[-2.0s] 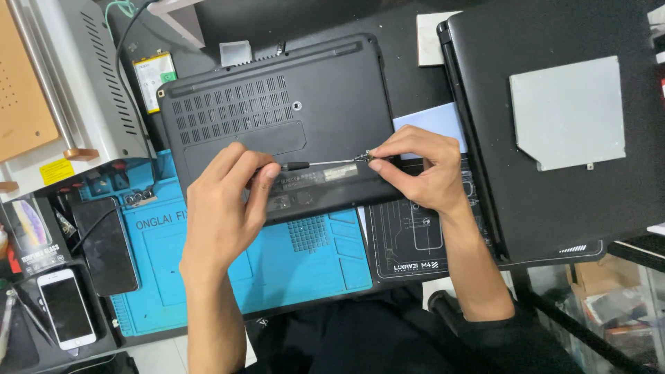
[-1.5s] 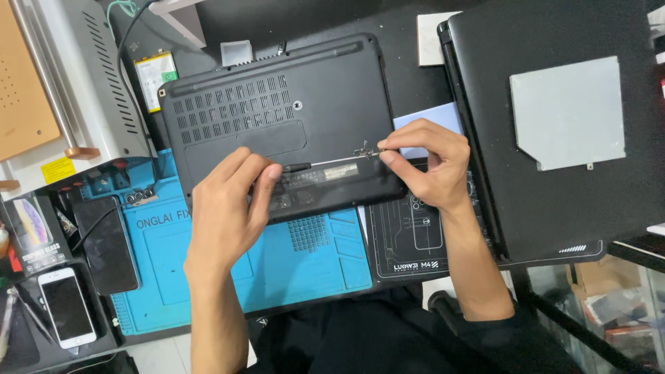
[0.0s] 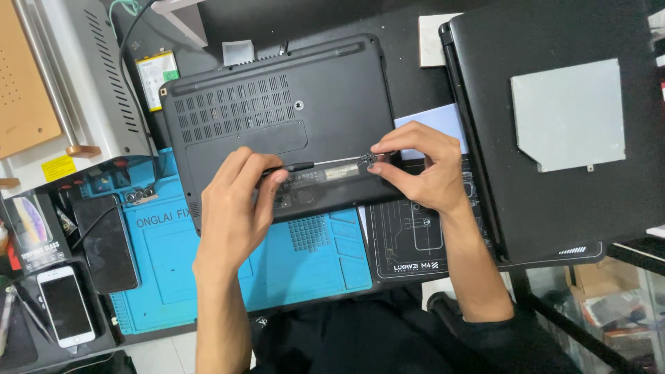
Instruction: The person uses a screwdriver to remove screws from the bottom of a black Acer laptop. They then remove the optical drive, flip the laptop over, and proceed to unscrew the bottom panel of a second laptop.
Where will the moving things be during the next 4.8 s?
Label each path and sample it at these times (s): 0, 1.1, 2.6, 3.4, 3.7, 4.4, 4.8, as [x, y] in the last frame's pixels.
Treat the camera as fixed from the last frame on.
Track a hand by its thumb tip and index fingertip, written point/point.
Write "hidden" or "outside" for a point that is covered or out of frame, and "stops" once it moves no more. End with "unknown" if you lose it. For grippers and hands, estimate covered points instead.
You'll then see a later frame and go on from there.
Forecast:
left hand: [284, 171]/[276, 166] [282, 173]/[275, 163] [289, 162]/[279, 155] [358, 157]/[358, 150] [379, 147]/[389, 120] [400, 154]/[409, 135] [393, 144]/[403, 123]
right hand: [372, 167]/[377, 149] [373, 162]/[373, 148] [383, 141]/[384, 133] [418, 113]/[403, 100] [427, 115]/[415, 102] [408, 128]/[415, 110] [426, 116]/[415, 106]

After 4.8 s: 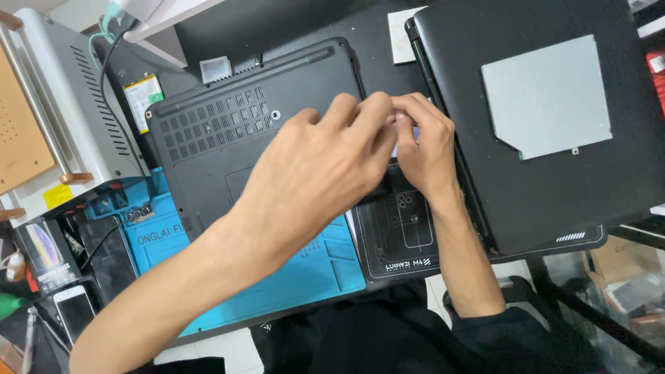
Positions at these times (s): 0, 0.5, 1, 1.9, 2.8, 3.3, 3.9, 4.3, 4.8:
black-handled precision screwdriver: hidden [269, 146] [281, 167] [282, 171] [286, 172] [287, 171] [276, 171] stops
left hand: [356, 146]/[362, 124] [238, 148]/[227, 153] [259, 171]/[249, 168] [258, 178]/[251, 166] [267, 180]/[259, 172] [268, 182]/[262, 172] [251, 179]/[246, 174] [252, 179]/[244, 172] [254, 184]/[247, 170]
right hand: [402, 111]/[389, 103] [368, 140]/[362, 122] [362, 152]/[361, 145] [358, 166]/[358, 154] [360, 160]/[358, 151] [367, 149]/[364, 146] [372, 141]/[376, 133] [369, 143]/[373, 135] [368, 146]/[375, 139]

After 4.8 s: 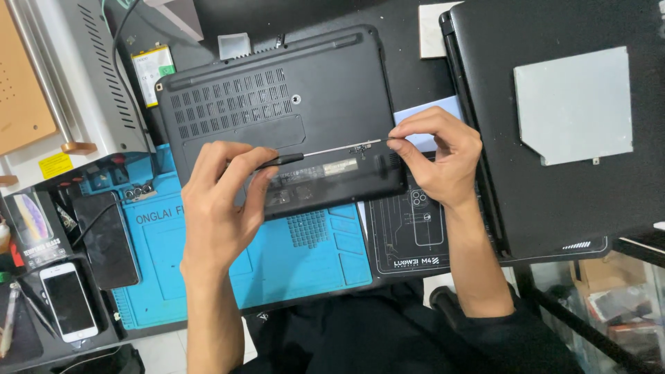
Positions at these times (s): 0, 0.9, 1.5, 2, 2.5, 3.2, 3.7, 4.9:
black-handled precision screwdriver: [297, 157] [296, 155] [310, 160] [310, 162] [304, 162] [296, 158] [294, 160] [300, 152]
left hand: [273, 169]/[270, 153] [272, 168]/[266, 155] [288, 171]/[282, 159] [286, 175]/[286, 159] [282, 168]/[277, 160] [274, 164]/[268, 161] [270, 165]/[265, 164] [281, 161]/[275, 150]
right hand: [390, 141]/[399, 134] [388, 137]/[390, 126] [369, 159]/[373, 137] [371, 151]/[371, 145] [393, 127]/[390, 123] [392, 132]/[389, 124] [387, 135]/[390, 126] [389, 138]/[381, 116]

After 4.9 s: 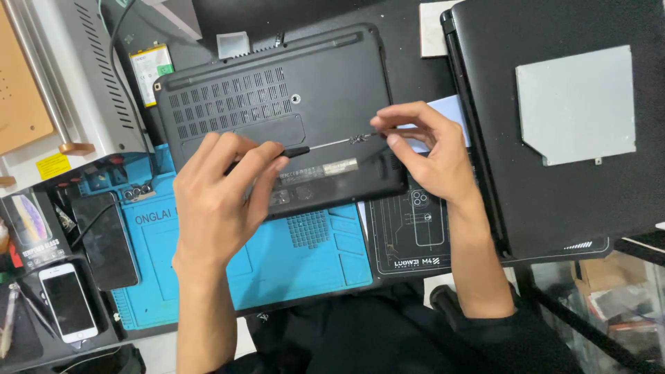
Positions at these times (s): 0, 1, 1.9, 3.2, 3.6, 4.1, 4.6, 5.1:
left hand: [283, 160]/[277, 148] [410, 152]/[405, 140] [393, 148]/[389, 141] [419, 160]/[402, 154] [412, 156]/[398, 155] [404, 158]/[397, 154] [391, 150]/[387, 147] [383, 134]/[387, 116]
right hand: [391, 137]/[384, 115] [430, 109]/[431, 98] [431, 113]/[435, 103] [434, 110]/[430, 102] [435, 109]/[431, 102] [433, 110]/[432, 101] [437, 119]/[434, 101] [435, 107]/[432, 99]

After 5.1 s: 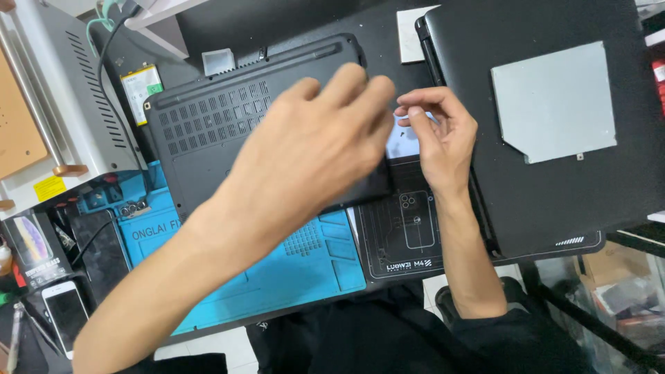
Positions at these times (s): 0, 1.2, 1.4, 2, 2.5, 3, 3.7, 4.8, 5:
left hand: [352, 138]/[353, 120] [264, 178]/[253, 168] [263, 178]/[253, 168] [259, 179]/[252, 167] [258, 180]/[254, 170] [266, 182]/[256, 171] [265, 184]/[259, 176] [265, 183]/[262, 184] [264, 184]/[261, 181]
right hand: [411, 108]/[407, 100] [357, 165]/[359, 150] [359, 163]/[359, 151] [354, 166]/[354, 151] [355, 163]/[354, 152] [353, 165]/[355, 153] [353, 174]/[359, 158] [359, 166]/[361, 156] [361, 163]/[359, 152]

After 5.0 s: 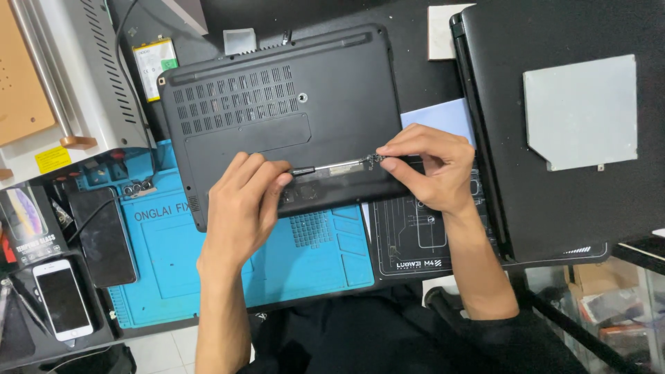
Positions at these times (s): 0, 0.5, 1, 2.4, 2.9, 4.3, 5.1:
black-handled precision screwdriver: [309, 170] [298, 171] [285, 191] [104, 234] [139, 210] hidden [144, 209]
left hand: [287, 174]/[285, 171] [276, 177]/[273, 170] [266, 197]/[262, 193] [82, 267]/[84, 243] [147, 235]/[110, 245] [127, 243]/[123, 221] [113, 235]/[105, 224]
right hand: [385, 160]/[385, 150] [392, 153]/[399, 142] [373, 173]/[381, 165] [234, 238]/[205, 208] [233, 238]/[204, 211] [236, 235]/[208, 208] [237, 231]/[211, 204]

